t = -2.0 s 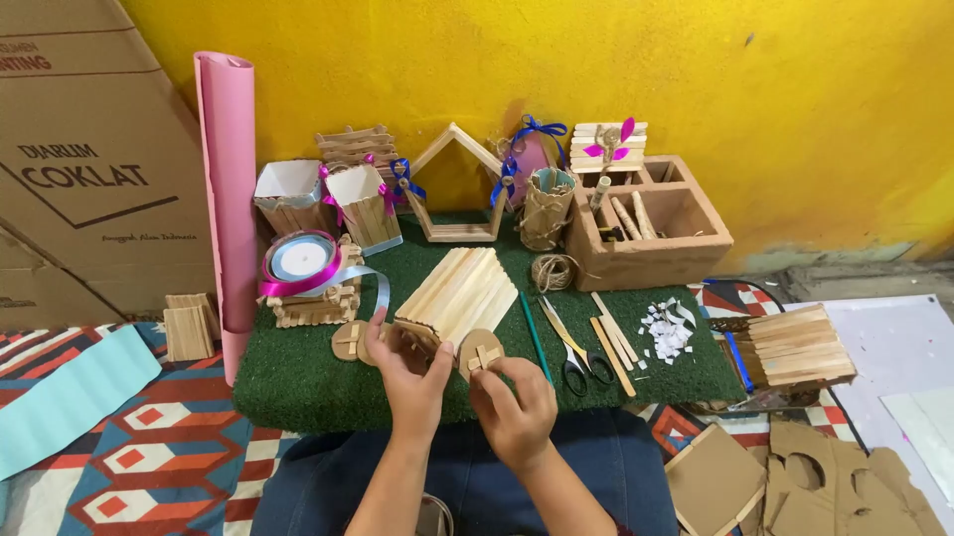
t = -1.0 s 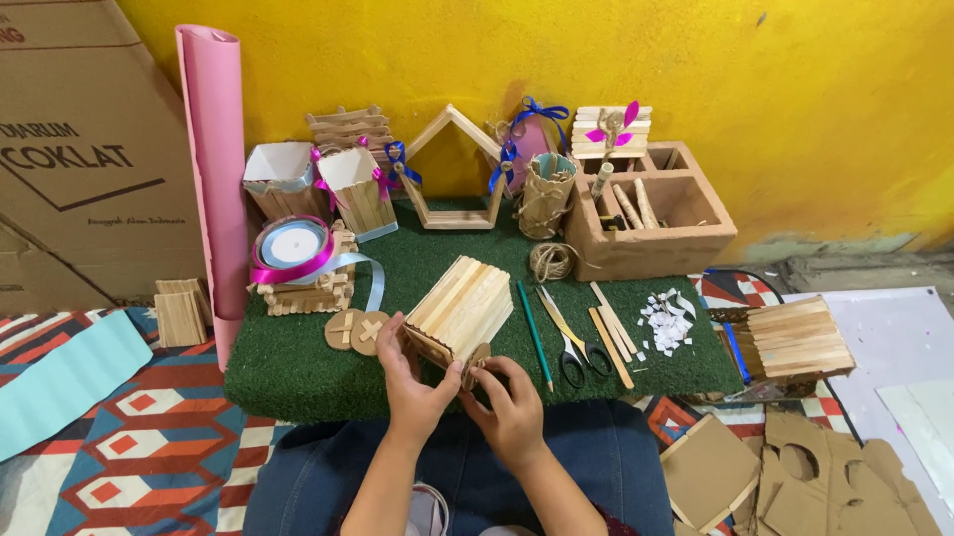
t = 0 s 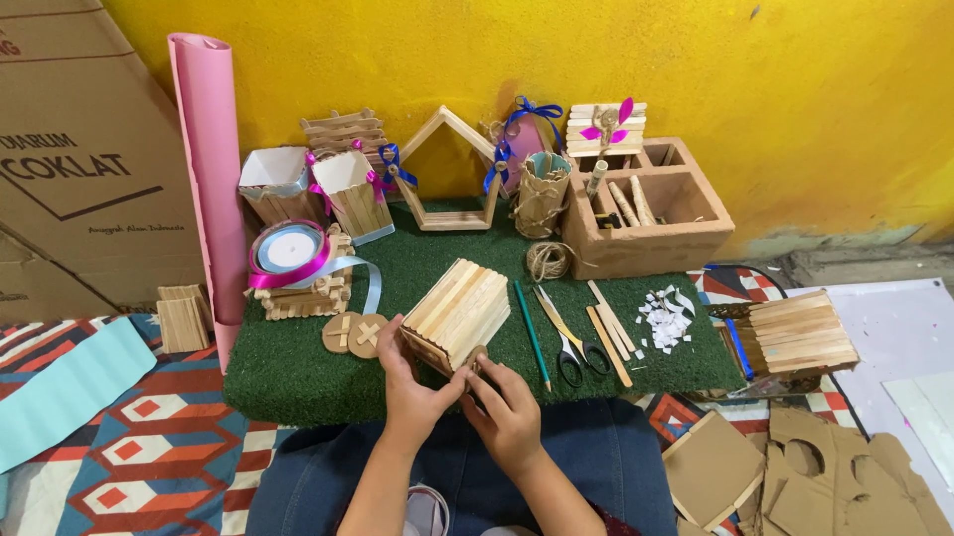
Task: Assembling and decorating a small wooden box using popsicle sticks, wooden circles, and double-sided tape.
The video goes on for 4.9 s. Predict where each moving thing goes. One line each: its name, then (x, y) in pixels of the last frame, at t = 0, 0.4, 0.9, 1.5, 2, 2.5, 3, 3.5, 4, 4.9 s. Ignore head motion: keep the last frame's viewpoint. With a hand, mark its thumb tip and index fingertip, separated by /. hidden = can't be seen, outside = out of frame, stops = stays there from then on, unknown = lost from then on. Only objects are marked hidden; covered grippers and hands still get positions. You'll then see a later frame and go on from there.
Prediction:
popsicle stick box: (455, 316) (459, 314) (465, 319) (467, 319) (468, 317) (468, 287) (437, 298) stops
cardboard disc with dark marks: (474, 365) (475, 366) (475, 375) (475, 376) (476, 374) (512, 370) (479, 385) (481, 359) stops
roll of white double-sided tape: (428, 509) (428, 509) (428, 509) (428, 509) (428, 509) (428, 509) (423, 517) (419, 523) (433, 477) (449, 475)
left hand: (462, 373)/(401, 318) (460, 372)/(396, 316) (461, 378)/(399, 317) (463, 376)/(400, 317) (460, 374)/(397, 318) (467, 332)/(421, 286) (462, 512)/(448, 452) outside (404, 492)/(426, 484) (417, 505)/(432, 469)
right hand: (464, 398)/(468, 371) (457, 405)/(478, 374) (462, 400)/(480, 362) (462, 400)/(480, 362) (465, 401)/(482, 360) (518, 382)/(516, 347) (487, 395)/(493, 364) (468, 466)/(460, 445) (459, 478)/(448, 452) (484, 477)/(480, 444)

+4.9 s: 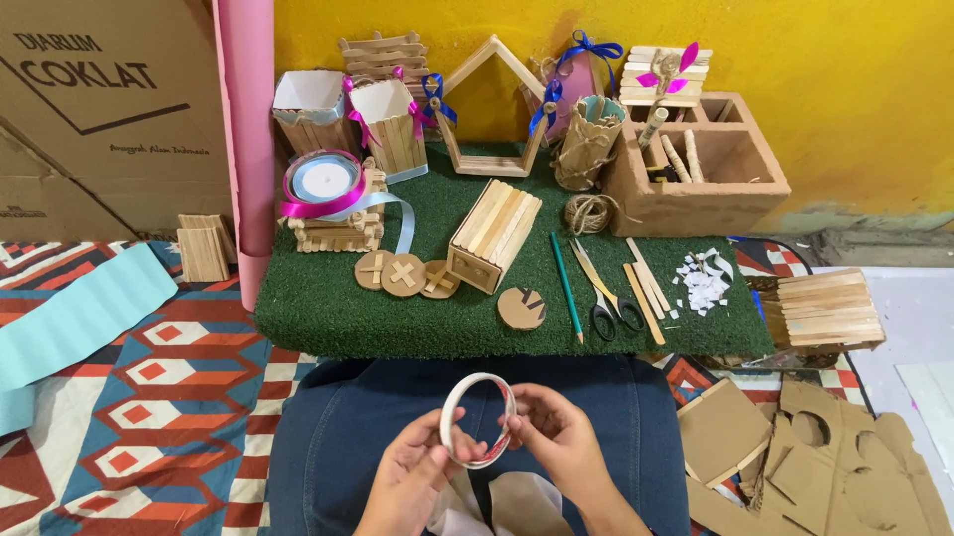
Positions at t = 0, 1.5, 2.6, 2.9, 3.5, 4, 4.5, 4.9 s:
roll of white double-sided tape: (479, 420) (508, 436) (484, 441) (495, 414) (485, 416) (468, 419) (467, 413) (485, 424)
left hand: (445, 446)/(459, 413) (491, 460)/(500, 444) (481, 449)/(490, 422) (512, 476)/(497, 407) (496, 467)/(489, 407) (491, 466)/(489, 409) (490, 465)/(487, 405) (498, 462)/(501, 424)
right hand: (511, 424)/(508, 393) (526, 427)/(524, 412) (502, 462)/(505, 448) (507, 439)/(511, 435) (501, 444)/(499, 413) (505, 443)/(501, 423) (501, 449)/(501, 438) (502, 445)/(506, 436)

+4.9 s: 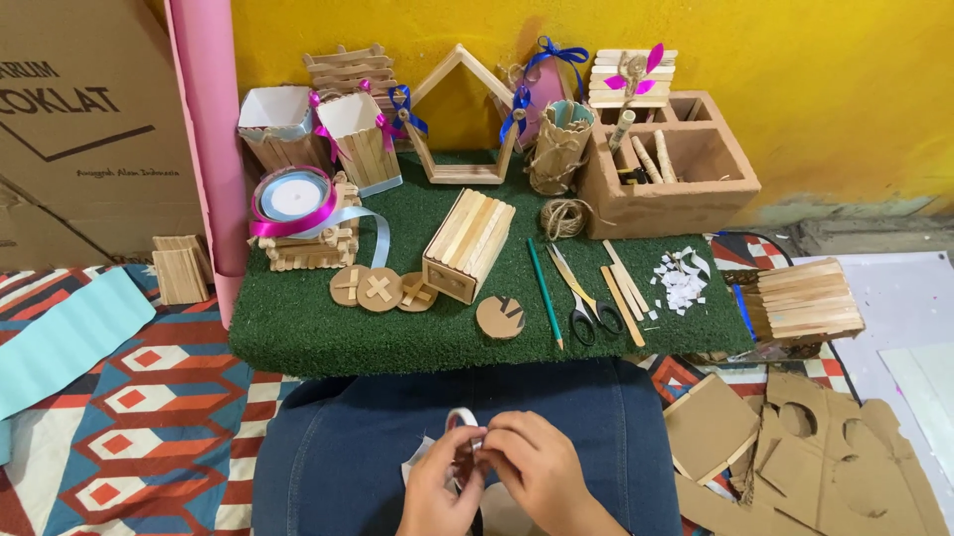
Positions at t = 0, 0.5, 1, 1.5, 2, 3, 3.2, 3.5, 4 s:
roll of white double-sided tape: (464, 436) (465, 463) (438, 424) (454, 436) (456, 460) (468, 459) (455, 449) (450, 450) (471, 454)
black-handled scissors: (581, 296) (581, 296) (590, 320) (547, 430) (525, 455) (531, 462) (565, 422) (608, 329) (590, 311)
left hand: (482, 472)/(484, 434) (472, 459)/(477, 448) (438, 423)/(448, 406) (452, 441)/(460, 401) (464, 464)/(481, 430) (470, 485)/(486, 446) (454, 485)/(464, 446) (447, 458)/(467, 437) (468, 474)/(489, 439)
right hand: (482, 456)/(485, 447) (570, 353)/(570, 335) (604, 356)/(606, 302) (572, 479)/(549, 433) (539, 513)/(536, 456) (568, 501)/(548, 452) (565, 480)/(581, 403) (592, 356)/(635, 352) (606, 349)/(596, 320)

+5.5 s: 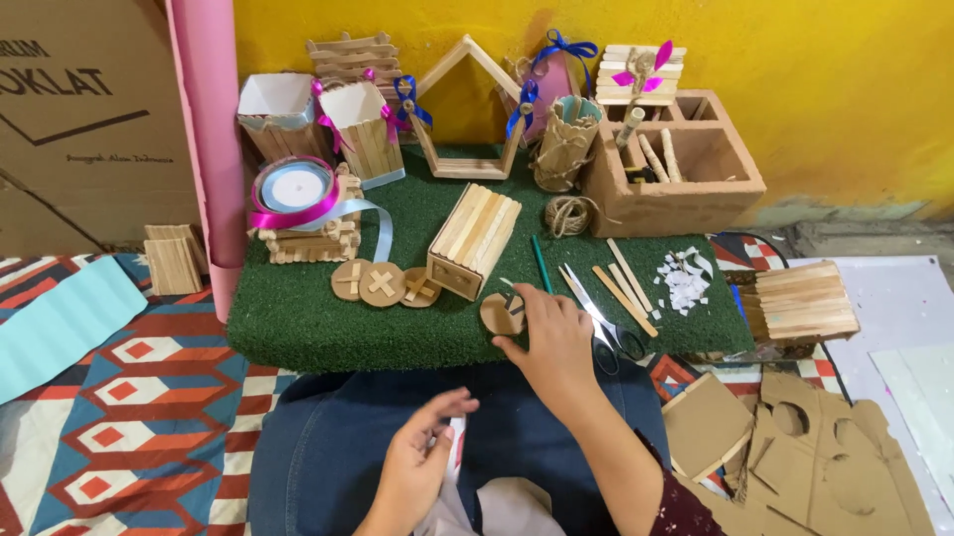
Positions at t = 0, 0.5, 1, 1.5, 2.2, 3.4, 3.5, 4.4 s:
cardboard disc with dark marks: (501, 314) (466, 412) (474, 425) (467, 424) (464, 429) (467, 426) (476, 405) (509, 307)
roll of white double-sided tape: (453, 447) (454, 456) hidden hidden hidden (469, 461) (465, 452) (472, 390)
left hand: (448, 441)/(464, 394) (463, 417)/(467, 392) (477, 431)/(484, 405) (481, 423)/(479, 404) (476, 424)/(474, 407) (457, 417)/(465, 402) (450, 412)/(452, 384) (496, 436)/(471, 392)
right hand: (501, 343)/(518, 287) (484, 461)/(487, 393) (495, 415)/(496, 414) (489, 418)/(494, 414) (490, 421)/(488, 417) (481, 417)/(482, 414) (496, 396)/(490, 389) (491, 423)/(487, 393)

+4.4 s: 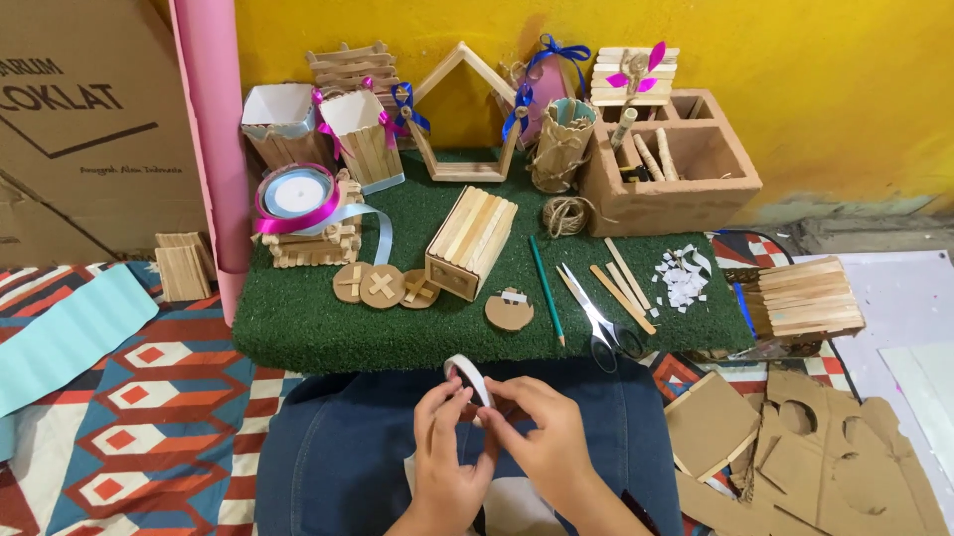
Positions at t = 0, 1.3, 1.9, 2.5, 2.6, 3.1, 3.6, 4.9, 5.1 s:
roll of white double-sided tape: (468, 387) (465, 429) (465, 431) (472, 440) (471, 439) (475, 455) (478, 470) (469, 435) (441, 405)
black-handled scissors: (599, 325) (602, 316) (599, 311) (555, 407) (538, 425) (533, 450) (542, 457) (589, 295) (589, 295)
left hand: (493, 434)/(466, 389) (464, 430)/(469, 401) (467, 426)/(474, 400) (467, 429)/(471, 395) (463, 427)/(471, 398) (476, 458)/(489, 420) (485, 464)/(499, 432) (456, 432)/(469, 391) (425, 405)/(404, 354)
right hand: (486, 420)/(482, 391) (612, 348)/(622, 318) (596, 354)/(612, 310) (576, 442)/(544, 398) (541, 489)/(540, 417) (540, 504)/(543, 456) (553, 489)/(553, 463) (471, 401)/(468, 393) (505, 400)/(504, 395)

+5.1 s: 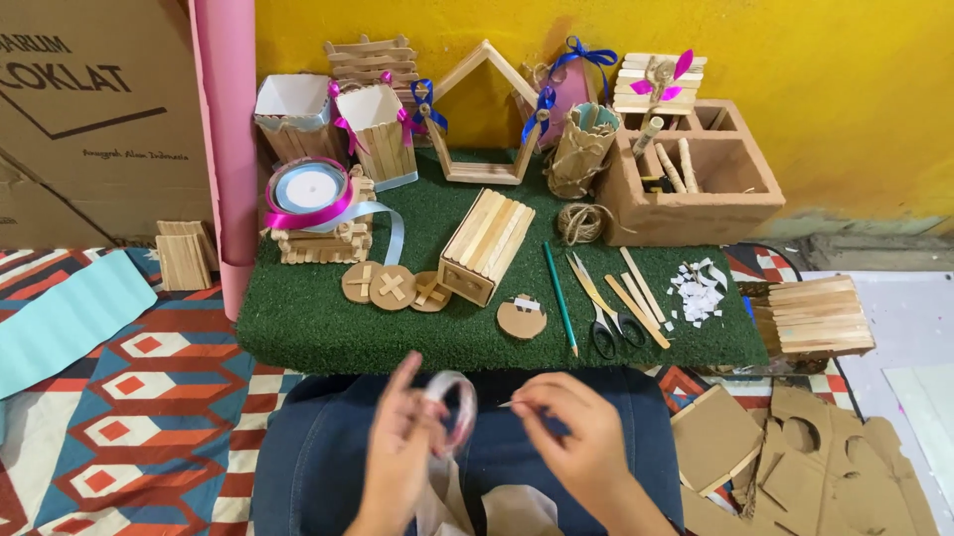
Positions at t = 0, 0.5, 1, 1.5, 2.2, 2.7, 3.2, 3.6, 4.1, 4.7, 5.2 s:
roll of white double-sided tape: (449, 411) (303, 288) (362, 313) (488, 384) (488, 393) (488, 397) (493, 394) (482, 398) (481, 395) (460, 393) (463, 390)
cardboard disc with wooden cross: (392, 287) (393, 283) (411, 320) (508, 402) (522, 409) (526, 414) (518, 409) (512, 410) (506, 421) (496, 411) (498, 412)
left hand: (433, 410)/(412, 357) (402, 312)/(381, 275) (388, 328)/(399, 315) (496, 428)/(493, 394) (516, 444)/(505, 402) (516, 455)/(517, 411) (503, 433)/(501, 399) (503, 435)/(497, 402) (501, 431)/(498, 424) (488, 425)/(478, 421) (495, 425)/(489, 405)
right hand: (519, 412)/(519, 407) (572, 407)/(569, 399) (545, 407)/(544, 387) (532, 397)/(533, 398) (526, 402)/(533, 405) (520, 415)/(541, 405) (514, 404)/(531, 381) (528, 400)/(534, 395) (520, 417)/(521, 416) (520, 413)/(521, 414) (515, 406)/(516, 407)

